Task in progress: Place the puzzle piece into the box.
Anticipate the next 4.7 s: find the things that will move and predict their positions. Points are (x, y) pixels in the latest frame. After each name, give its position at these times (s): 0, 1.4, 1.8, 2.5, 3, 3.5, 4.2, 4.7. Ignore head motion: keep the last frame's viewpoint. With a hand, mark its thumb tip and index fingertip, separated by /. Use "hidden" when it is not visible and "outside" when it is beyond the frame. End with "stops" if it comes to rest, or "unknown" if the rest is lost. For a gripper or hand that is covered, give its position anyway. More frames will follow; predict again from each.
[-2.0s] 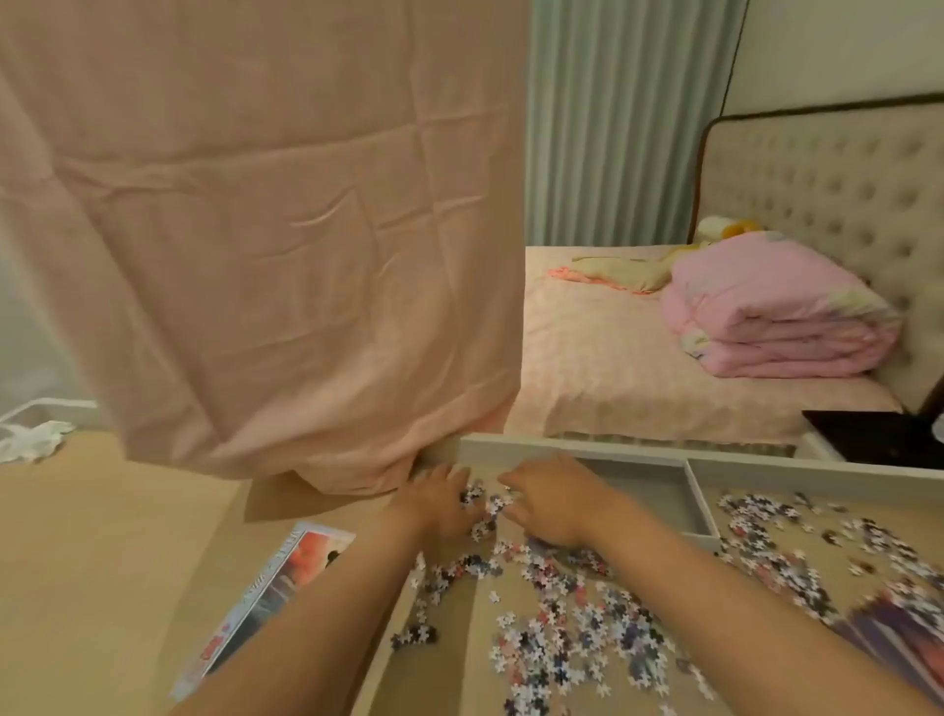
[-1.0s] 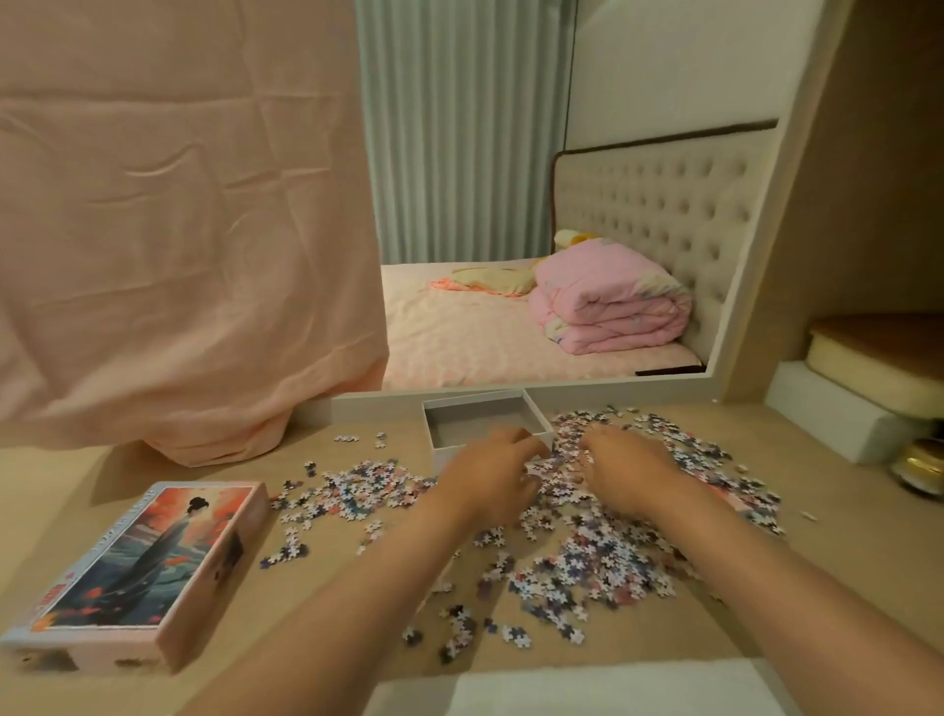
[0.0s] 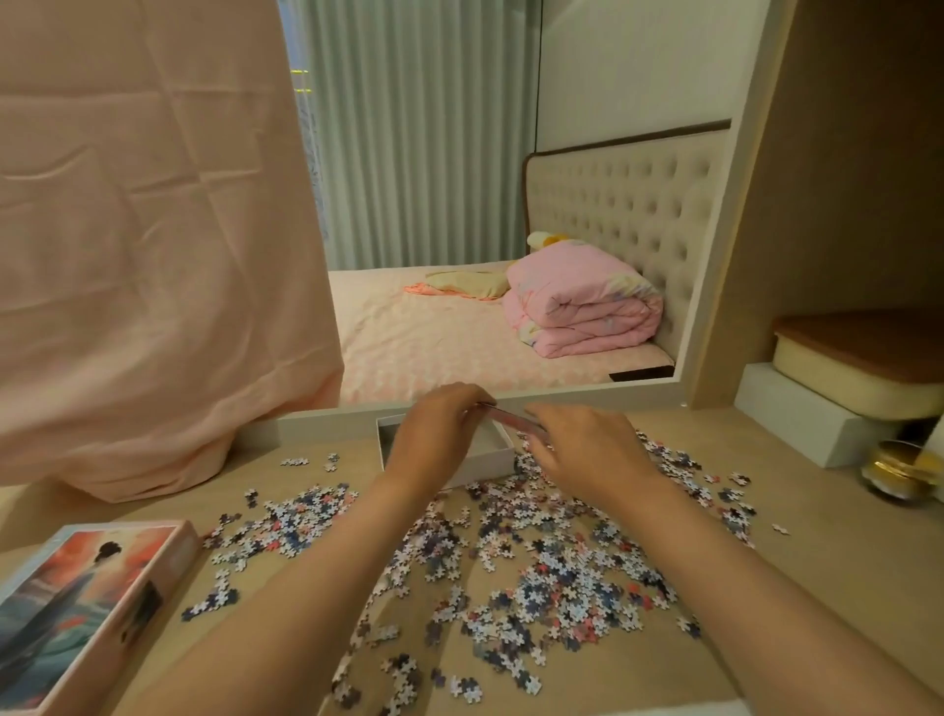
folded colorful picture sheet: (515, 421) (406, 446) (411, 444) (403, 449) stops
handful of puzzle pieces: hidden hidden hidden (413, 516) (410, 473) (418, 452) stops
left hand: (483, 406)/(493, 403) (384, 479)/(389, 453) (390, 490)/(392, 461) (405, 518)/(412, 495) (401, 476)/(403, 473) (398, 431)/(411, 425) (424, 538)/(433, 504) (424, 551)/(424, 500)
right hand: (532, 426)/(525, 406) (437, 452)/(408, 437) (485, 474)/(433, 432) (410, 532)/(398, 495) (412, 485)/(412, 480) (425, 438)/(408, 427) (453, 527)/(432, 508) (413, 567)/(430, 498)

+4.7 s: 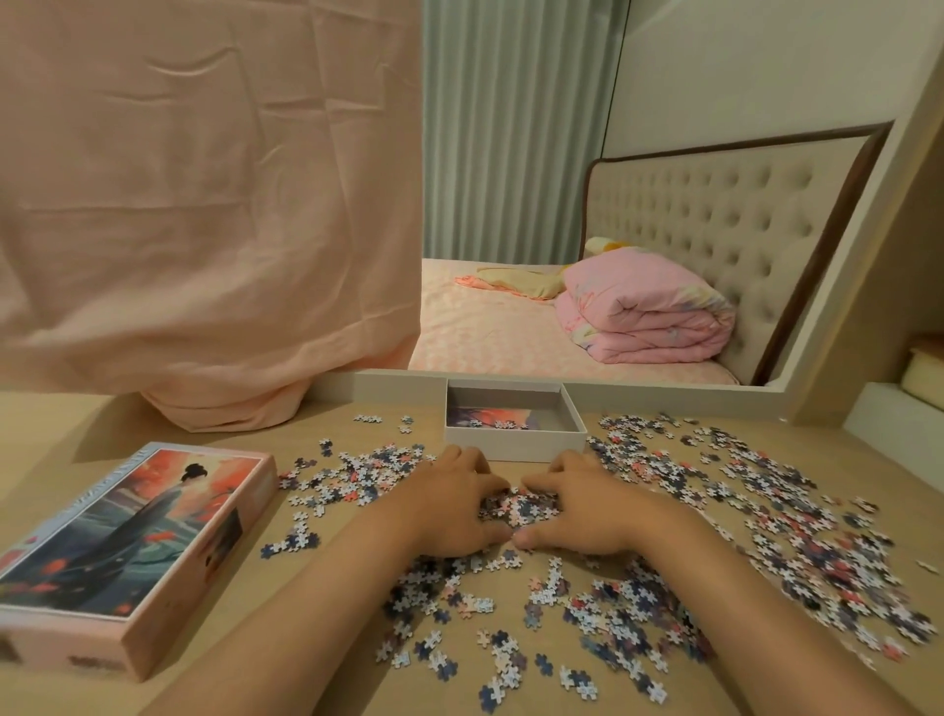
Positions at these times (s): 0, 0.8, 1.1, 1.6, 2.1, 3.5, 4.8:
handful of puzzle pieces: (519, 506) (513, 491) (536, 391) (515, 418) hidden hidden hidden
handful of puzzle pieces: hidden hidden hidden hidden (476, 509) (491, 377) hidden
left hand: (518, 526)/(512, 473) (491, 490)/(501, 487) (484, 391)/(494, 388) (478, 388)/(494, 385) (462, 507)/(466, 475) (482, 377)/(481, 377) (479, 549)/(470, 459)
right hand: (508, 539)/(518, 473) (512, 497)/(509, 483) (531, 385)/(523, 375) (538, 376)/(524, 382) (488, 542)/(481, 491) (493, 391)/(504, 387) (543, 565)/(554, 473)

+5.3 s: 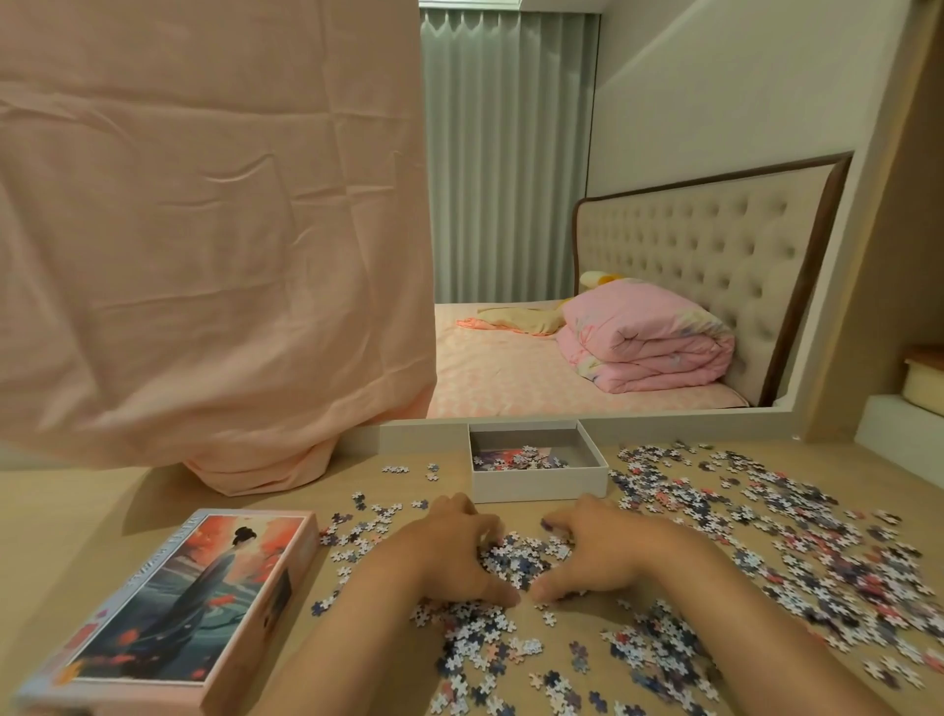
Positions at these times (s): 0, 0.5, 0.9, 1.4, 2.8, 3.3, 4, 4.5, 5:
handful of puzzle pieces: (521, 558) (513, 556) (523, 458) (534, 452) hidden hidden hidden hidden hidden
handful of puzzle pieces: hidden hidden hidden hidden (378, 528) (334, 529) (396, 501) (406, 551) (418, 545)
left hand: (521, 593)/(505, 523) (507, 558)/(510, 545) (520, 477)/(519, 472) (522, 434)/(538, 430) (345, 525)/(368, 479) (307, 512)/(312, 482) (385, 486)/(392, 452) (389, 543)/(402, 512) (433, 554)/(396, 490)
right hand: (527, 592)/(542, 513) (514, 566)/(513, 549) (534, 480)/(531, 473) (538, 428)/(523, 433) (410, 504)/(398, 486) (333, 553)/(328, 532) (398, 503)/(405, 471) (428, 530)/(431, 550) (443, 559)/(426, 523)

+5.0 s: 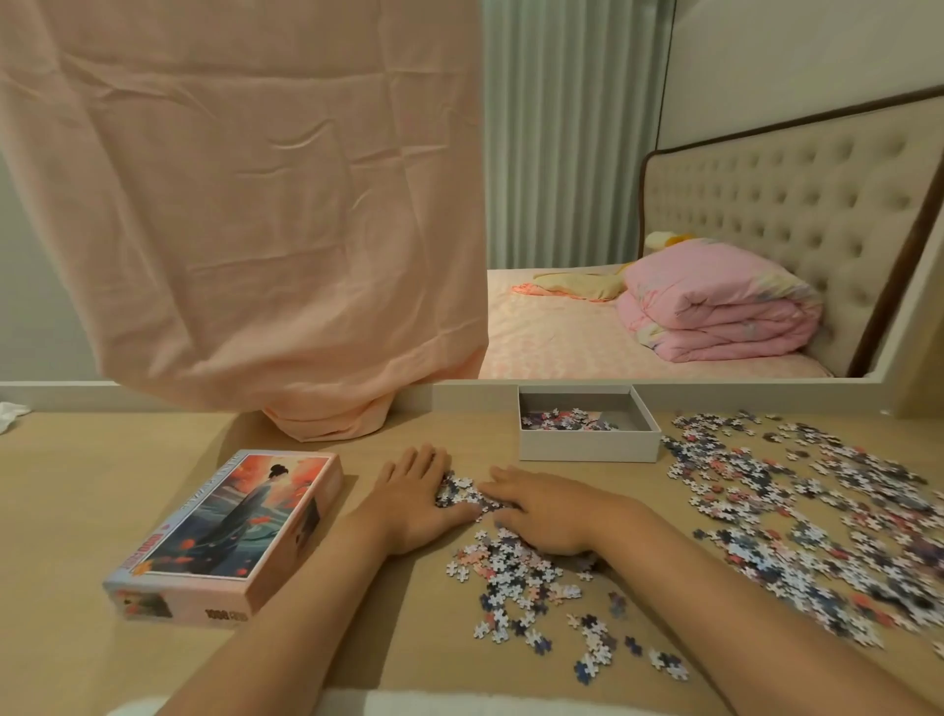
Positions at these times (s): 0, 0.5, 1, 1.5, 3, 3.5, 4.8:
open white cardboard box: (587, 424) (587, 424) (585, 423) (566, 446) stops
handful of puzzle pieces: (468, 495) (571, 500) (570, 506) (570, 506) (559, 513) (573, 440) hidden
left hand: (481, 502)/(448, 444) (580, 513)/(577, 462) (547, 491)/(513, 448) (542, 459)/(553, 437) (550, 517)/(556, 508) (564, 419)/(570, 416) (544, 534)/(549, 525)
right hand: (490, 508)/(476, 475) (593, 480)/(569, 468) (623, 449)/(594, 415) (599, 456)/(572, 450) (575, 503)/(576, 506) (593, 418)/(582, 418) (577, 508)/(574, 505)

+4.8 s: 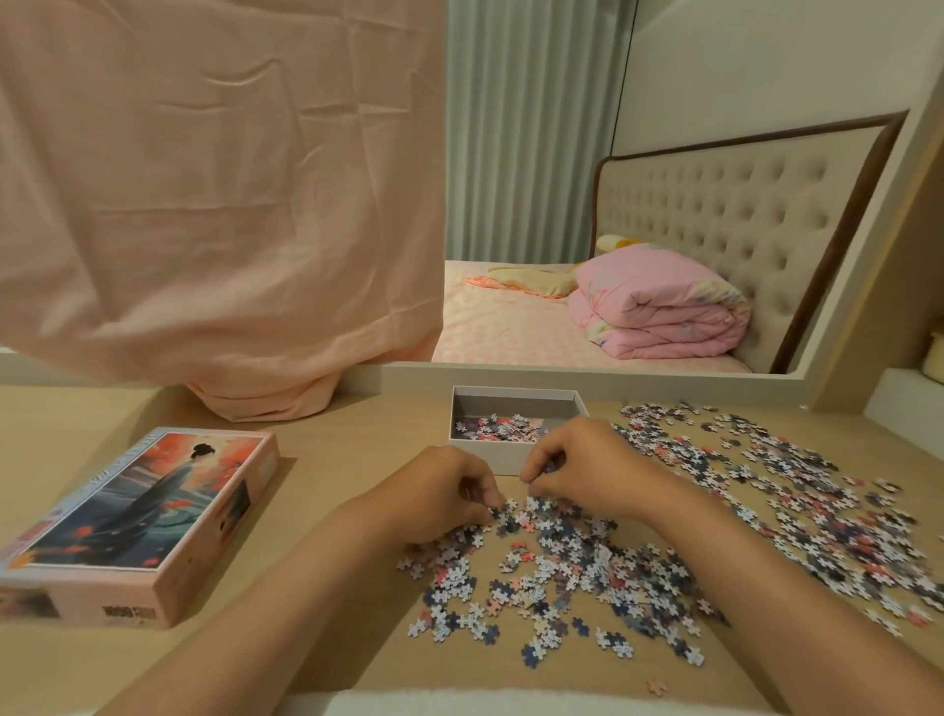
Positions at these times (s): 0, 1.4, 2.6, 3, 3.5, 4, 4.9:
handful of puzzle pieces: hidden (539, 518) (521, 393) (524, 426) hidden hidden hidden
left hand: (494, 517)/(499, 508) (537, 535)/(530, 483) (507, 396)/(507, 395) (512, 406)/(506, 399) (493, 479)/(492, 469) (494, 532)/(486, 477) (507, 540)/(502, 509)
right hand: (528, 490)/(525, 487) (553, 516)/(533, 467) (535, 403)/(530, 396) (538, 400)/(528, 390) (555, 491)/(539, 493) (608, 507)/(591, 520) (507, 533)/(506, 516)

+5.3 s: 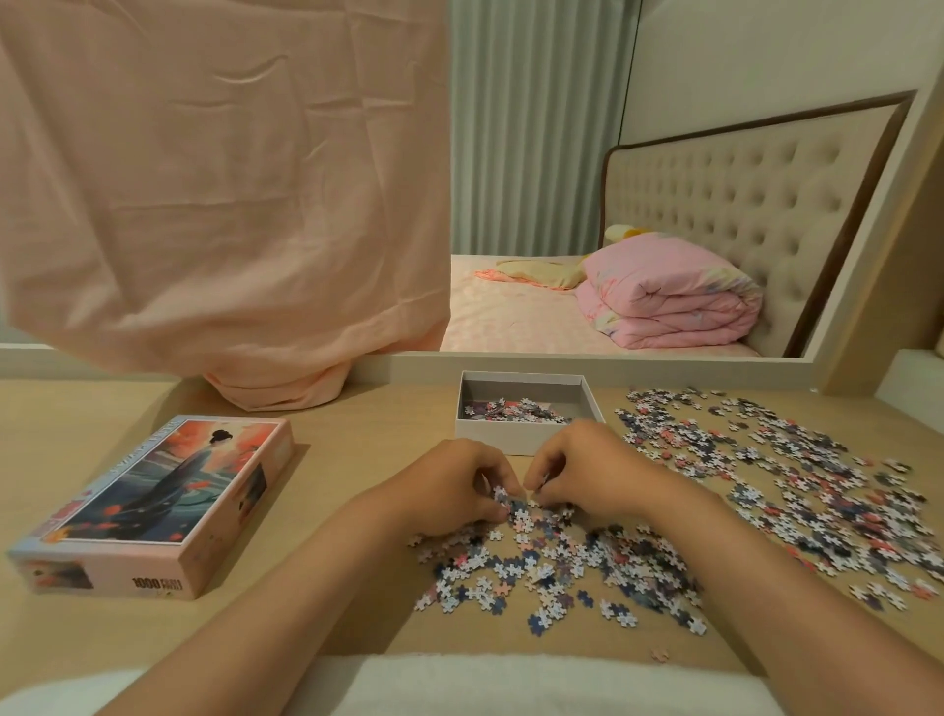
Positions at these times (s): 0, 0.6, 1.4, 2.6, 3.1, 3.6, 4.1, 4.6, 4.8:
handful of puzzle pieces: (515, 499) (524, 407) hidden hidden hidden hidden hidden hidden hidden
handful of puzzle pieces: hidden hidden (540, 520) (513, 512) (514, 508) (510, 379) (523, 417) hidden hidden
left hand: (511, 514)/(517, 494) (510, 389)/(514, 396) (543, 538)/(540, 478) (511, 551)/(506, 466) (505, 503)/(511, 486) (510, 378)/(515, 378) (509, 393)/(515, 389) (485, 560)/(469, 476) (511, 610)/(490, 480)
right hand: (534, 501)/(527, 492) (538, 390)/(530, 389) (559, 535)/(536, 479) (503, 533)/(532, 479) (532, 522)/(526, 518) (551, 393)/(545, 385) (538, 396)/(522, 387) (491, 509)/(472, 473) (514, 497)/(478, 486)

